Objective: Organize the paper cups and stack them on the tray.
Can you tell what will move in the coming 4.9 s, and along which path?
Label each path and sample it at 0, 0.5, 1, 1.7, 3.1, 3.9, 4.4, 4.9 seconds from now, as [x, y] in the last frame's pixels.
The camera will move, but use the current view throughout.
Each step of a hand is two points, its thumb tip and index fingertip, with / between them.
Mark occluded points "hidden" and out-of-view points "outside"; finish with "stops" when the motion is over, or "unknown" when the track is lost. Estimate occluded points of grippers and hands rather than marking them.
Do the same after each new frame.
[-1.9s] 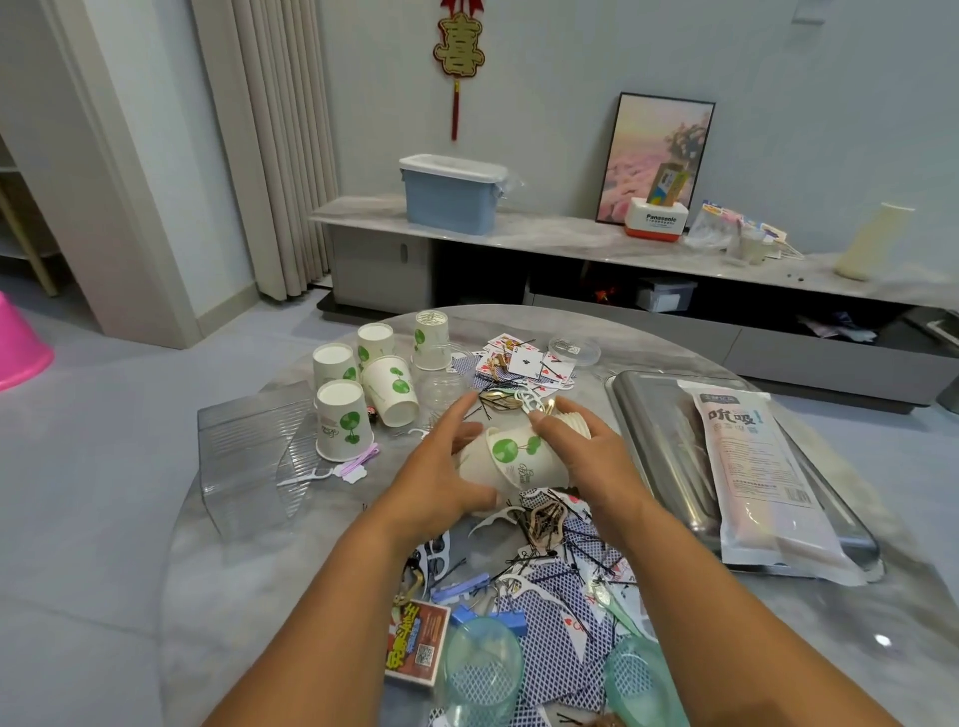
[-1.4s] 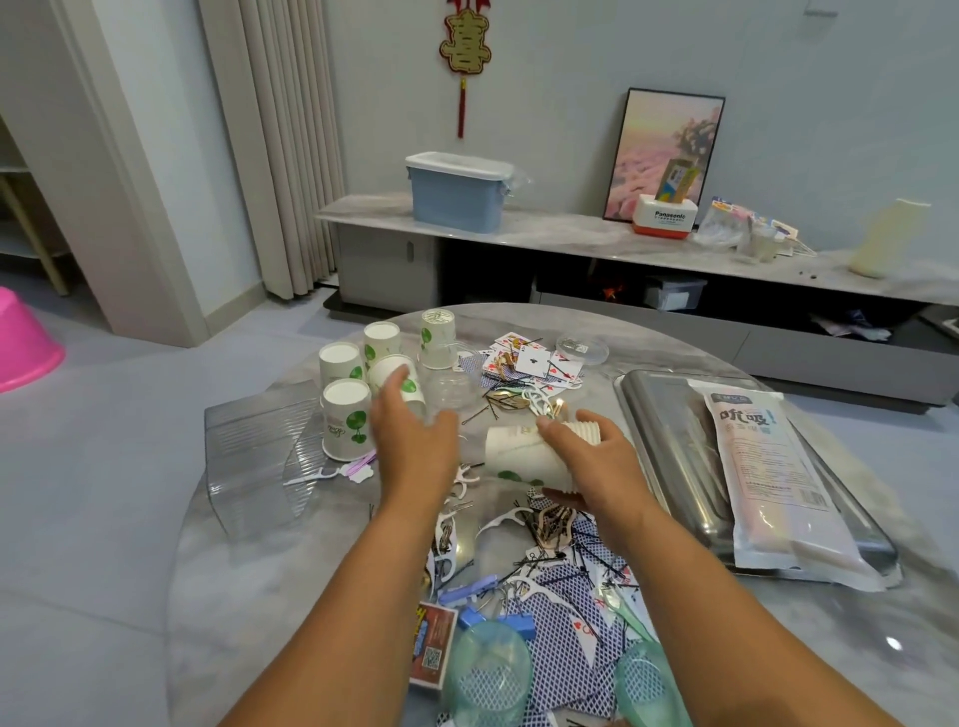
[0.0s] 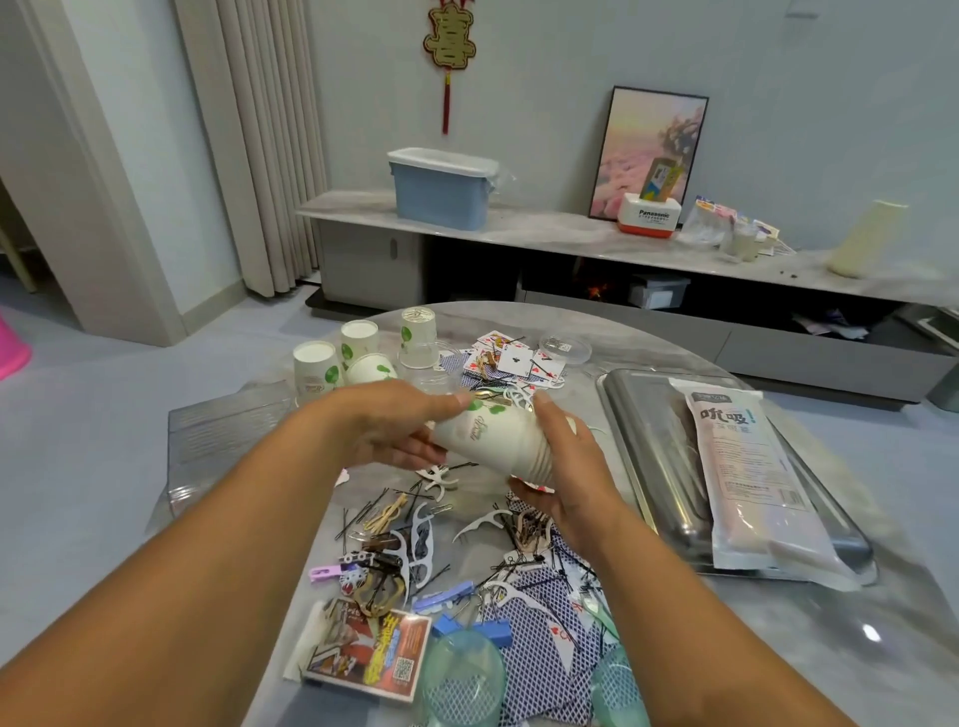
stack of paper cups: [512, 442] [553, 437] [544, 442] [525, 436] [531, 422] [536, 407] [543, 405] [551, 410]
white paper cup with green print: [373, 375] [385, 377] [410, 392] [502, 423] hidden hidden hidden hidden
white paper cup with green print: [318, 372] [318, 372] [318, 372] [318, 372] [457, 365] [512, 392] [519, 389] hidden
white paper cup with green print: [360, 343] [360, 343] [360, 343] [360, 343] [360, 343] [375, 359] [450, 347] [526, 393]
left hand: [471, 400]/[452, 433] [425, 416]/[400, 364] [423, 412]/[397, 357] [474, 413]/[493, 422] [457, 331]/[446, 365] [385, 359]/[385, 321] [440, 300]/[441, 321] [493, 322]/[471, 314]
right hand: [529, 395]/[530, 409] [557, 405]/[579, 418] [547, 409]/[561, 423] [544, 398]/[562, 403] [540, 394]/[551, 406] [542, 384]/[574, 384] [550, 380]/[567, 390] [554, 393]/[584, 384]

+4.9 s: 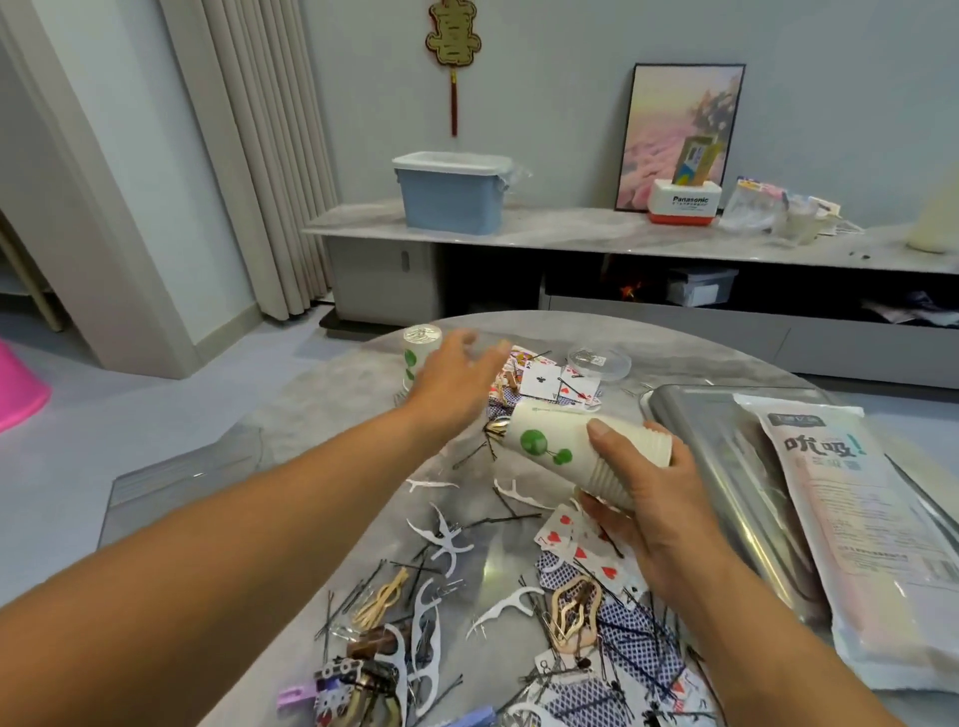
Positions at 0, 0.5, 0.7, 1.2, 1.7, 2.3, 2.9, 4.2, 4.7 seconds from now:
stack of paper cups: [587, 451] [611, 444] [615, 439] [627, 441] [678, 519] [647, 537] outside outside outside
white paper cup with green print: [421, 352] [433, 345] [426, 334] [435, 389] [497, 515] [650, 585] hidden hidden hidden
packet of straws: [866, 532] [866, 532] [866, 532] [866, 532] [866, 532] [866, 532] [866, 532] [841, 519] [748, 513]
steel tray: [809, 517] [809, 517] [809, 517] [809, 517] [809, 517] [809, 517] [809, 517] [783, 509] [796, 505]
left hand: [507, 341]/[481, 332] [452, 351]/[415, 302] [443, 331]/[409, 282] [448, 420]/[447, 357] [520, 487]/[493, 395] [600, 452]/[584, 435] [940, 718]/[836, 547] [728, 528]/[723, 539] [862, 533]/[705, 497]
right hand: [590, 431]/[627, 413] [620, 430]/[645, 402] [624, 426]/[646, 399] [634, 419]/[662, 402] [702, 495]/[750, 481] [689, 532]/[748, 494] outside/[833, 671] [866, 532]/[928, 557] [900, 496]/[855, 535]

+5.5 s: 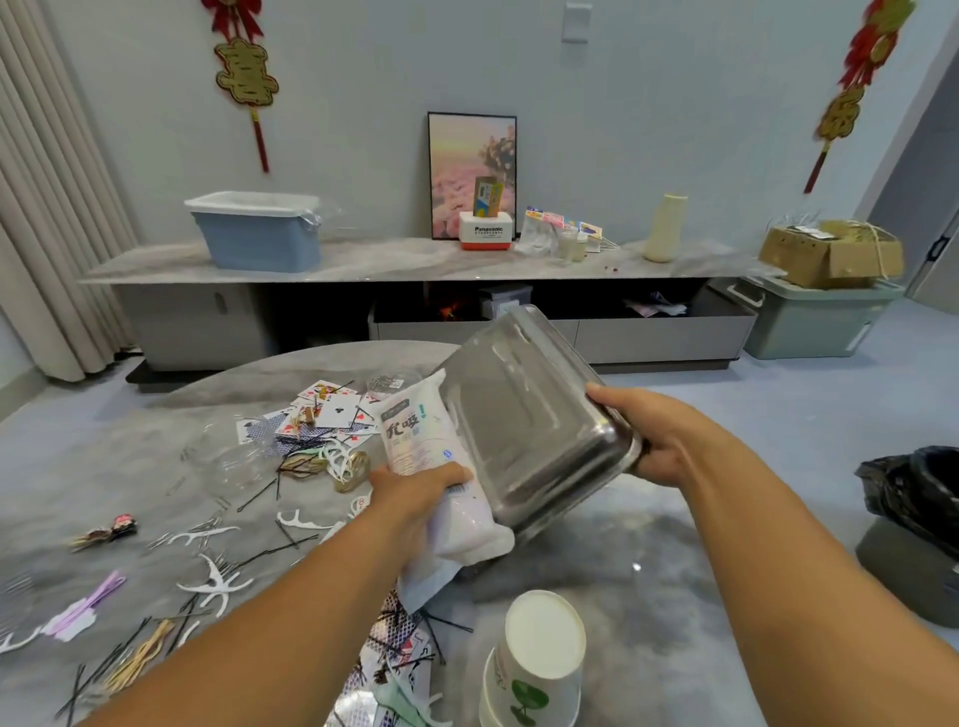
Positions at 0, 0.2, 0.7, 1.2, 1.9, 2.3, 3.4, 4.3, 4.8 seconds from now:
packet of straws: [437, 477] [386, 485] [291, 364] [309, 405] [245, 325] [301, 319] [322, 312] [434, 361] [490, 411]
steel tray: [517, 435] [500, 401] [365, 385] [412, 371] [326, 325] [373, 320] [390, 302] [499, 378] [541, 435]
bunch of red-suit and blue-backed playing cards: [390, 652] [390, 652] [390, 652] [390, 652] [390, 652] [390, 652] [390, 652] [365, 518] [393, 546]
bunch of white floss picks: hidden [454, 428] [454, 428] [454, 428] [454, 428] [475, 423] [406, 451] [369, 451] hidden
left hand: [477, 470]/[415, 468] [425, 493]/[346, 469] [294, 329]/[304, 349] [327, 387]/[332, 407] [275, 313]/[270, 316] [318, 303]/[317, 310] [322, 293]/[328, 305] [445, 342]/[444, 360] [506, 403]/[487, 408]
right hand: [582, 393]/[574, 411] [529, 343]/[530, 358] [387, 427]/[380, 428] [304, 472]/[297, 466] [513, 377]/[517, 366] [545, 418]/[581, 421] [473, 390]/[477, 396] [379, 481]/[378, 451] [385, 538]/[382, 502]

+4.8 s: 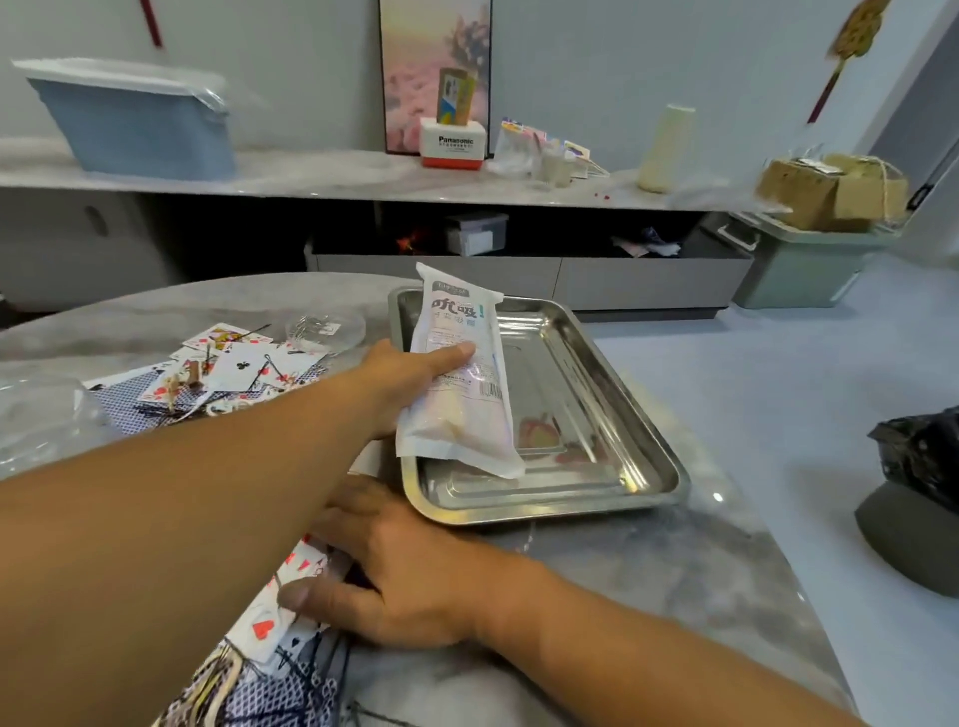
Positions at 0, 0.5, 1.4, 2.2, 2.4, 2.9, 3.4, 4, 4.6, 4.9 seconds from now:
stack of paper cups: outside outside outside [515, 443] [574, 393] [560, 323] [520, 292] stops
packet of straws: [460, 369] [474, 388] [435, 389] [435, 389] [435, 389] [469, 385] [470, 389] [472, 379] stops
bunch of red-suit and blue-backed playing cards: [285, 622] [276, 626] [239, 643] stops
left hand: [485, 356]/[455, 363] [432, 324]/[390, 306] outside/[445, 561] [571, 560]/[485, 451] [561, 490]/[512, 378] [492, 473]/[483, 394] [492, 485]/[478, 406] [406, 411]/[395, 347] [94, 533]/[127, 431] [14, 519]/[1, 415]
right hand: [288, 579]/[291, 511] [297, 579]/[299, 500] [474, 406]/[419, 440] [487, 573]/[500, 446] [530, 435]/[564, 370] [523, 336]/[568, 328] [507, 330]/[519, 334] [472, 337]/[488, 323] [268, 497]/[299, 454] [159, 513]/[204, 474]

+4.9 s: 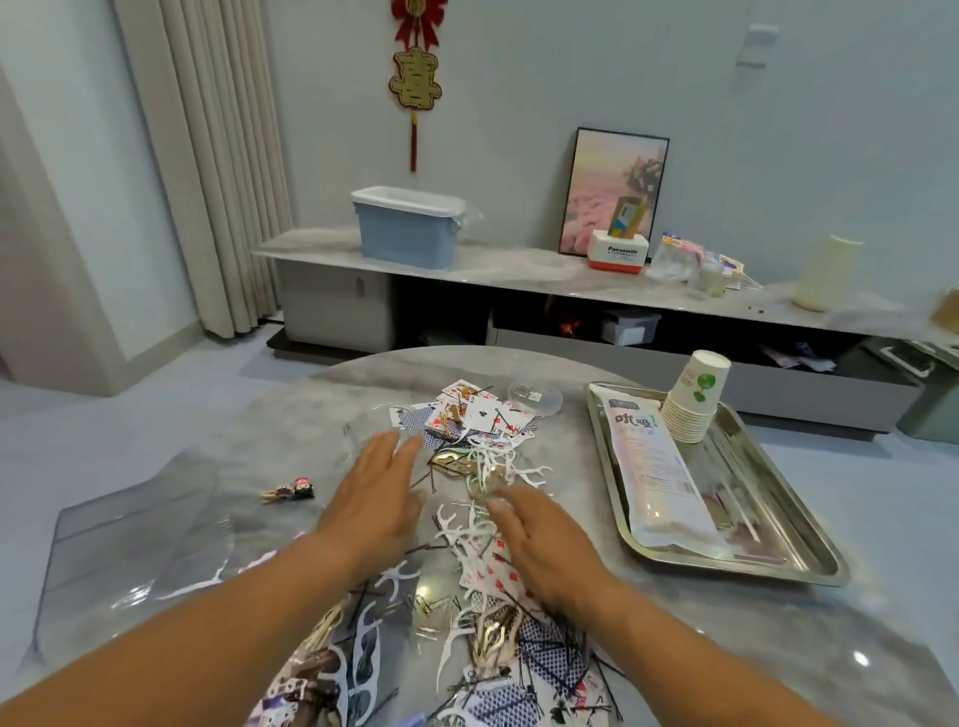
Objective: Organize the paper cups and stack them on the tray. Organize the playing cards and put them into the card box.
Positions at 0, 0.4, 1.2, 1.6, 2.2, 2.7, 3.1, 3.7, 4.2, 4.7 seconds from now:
round clear plastic container: [375, 435] [384, 425] [337, 423] stops
round clear plastic lid: [535, 397] [535, 397] [506, 419] [503, 421] [498, 484] [493, 559] [487, 644] stops
bunch of playing cards with ace of clubs: [470, 415] [470, 415] [471, 414] [480, 418] [492, 531] [477, 646] [472, 612] [448, 619] [461, 619] [445, 620]
bunch of red-suit and blue-backed playing cards: [517, 607] [517, 607] [517, 607] [517, 607] [528, 610] outside outside stops
bunch of white floss picks: [494, 477] [494, 477] [494, 477] [494, 477] [484, 580] [460, 713] [458, 724] stops
left hand: [424, 483]/[419, 425] [438, 440]/[406, 387] [460, 397]/[437, 371] [468, 387]/[466, 372] [470, 472]/[475, 449] [456, 570]/[459, 525] [422, 522]/[395, 478] [416, 500]/[396, 463] [433, 538]/[436, 496] [332, 445]/[343, 435]
right hand: [493, 499]/[494, 482] [506, 403]/[538, 374] [486, 409]/[494, 387] [487, 369]/[485, 382] [476, 467]/[458, 460] [470, 564]/[442, 549] [559, 549]/[565, 521] [495, 576]/[473, 550] [504, 553]/[474, 549] [524, 505]/[502, 508]

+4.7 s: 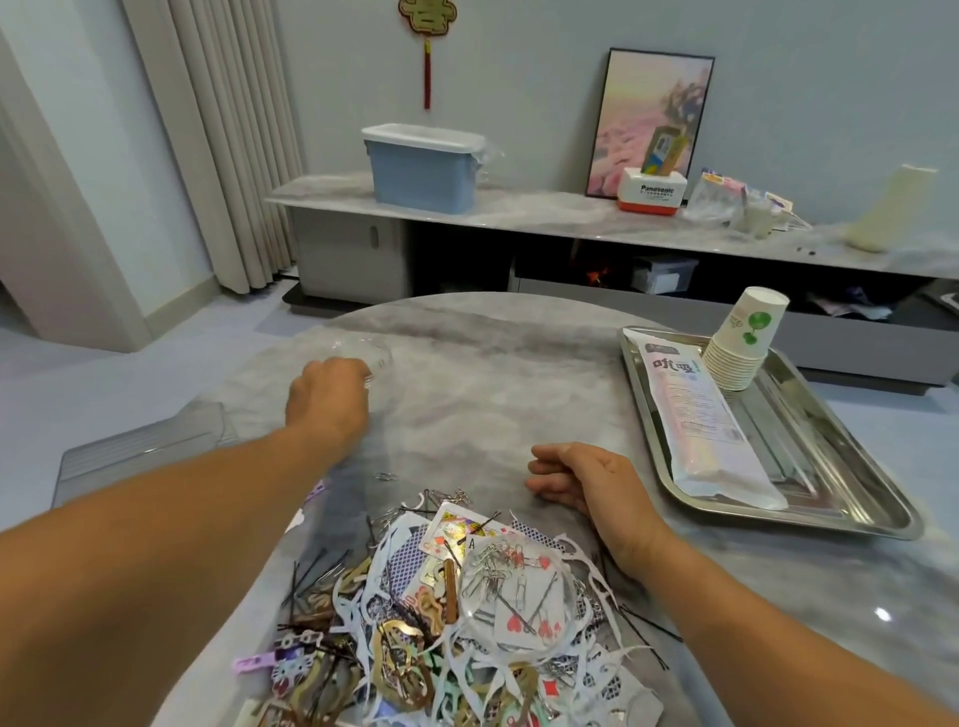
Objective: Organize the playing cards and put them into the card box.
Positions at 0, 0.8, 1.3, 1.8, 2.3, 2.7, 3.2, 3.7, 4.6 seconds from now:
clear ribbed plastic bin: [142, 454] [142, 454] [142, 454] [142, 454] [142, 454] [142, 454] [145, 487] [295, 461] [421, 376]
round clear plastic container: [360, 370] [564, 444] [573, 447] stops
bunch of playing cards with ace of clubs: [479, 567] [479, 567] [479, 567] [479, 567] [476, 578] [472, 601] hidden hidden [463, 624]
bunch of red-suit and blue-backed playing cards: [607, 701] hidden hidden hidden outside outside outside stops
bunch of white floss picks: [502, 672] [502, 672] [498, 677] [495, 682] [491, 687] outside hidden hidden hidden
red and black cartoon hair clip: hidden hidden [400, 418] hidden hidden hidden hidden hidden [388, 565]
left hand: [349, 391]/[361, 381] [366, 417]/[324, 377] [390, 369]/[373, 348] [413, 404]/[425, 384] [414, 530]/[429, 488] [421, 556]/[420, 482] [176, 545]/[97, 461] [179, 469]/[203, 436] [227, 449]/[153, 431]
right hand: [559, 452]/[534, 455] [502, 451]/[511, 482] [440, 393]/[458, 376] [432, 403]/[421, 382] [450, 513]/[425, 485] [475, 540]/[455, 509] [261, 520]/[245, 540] [270, 491]/[272, 514] [451, 383]/[436, 403]

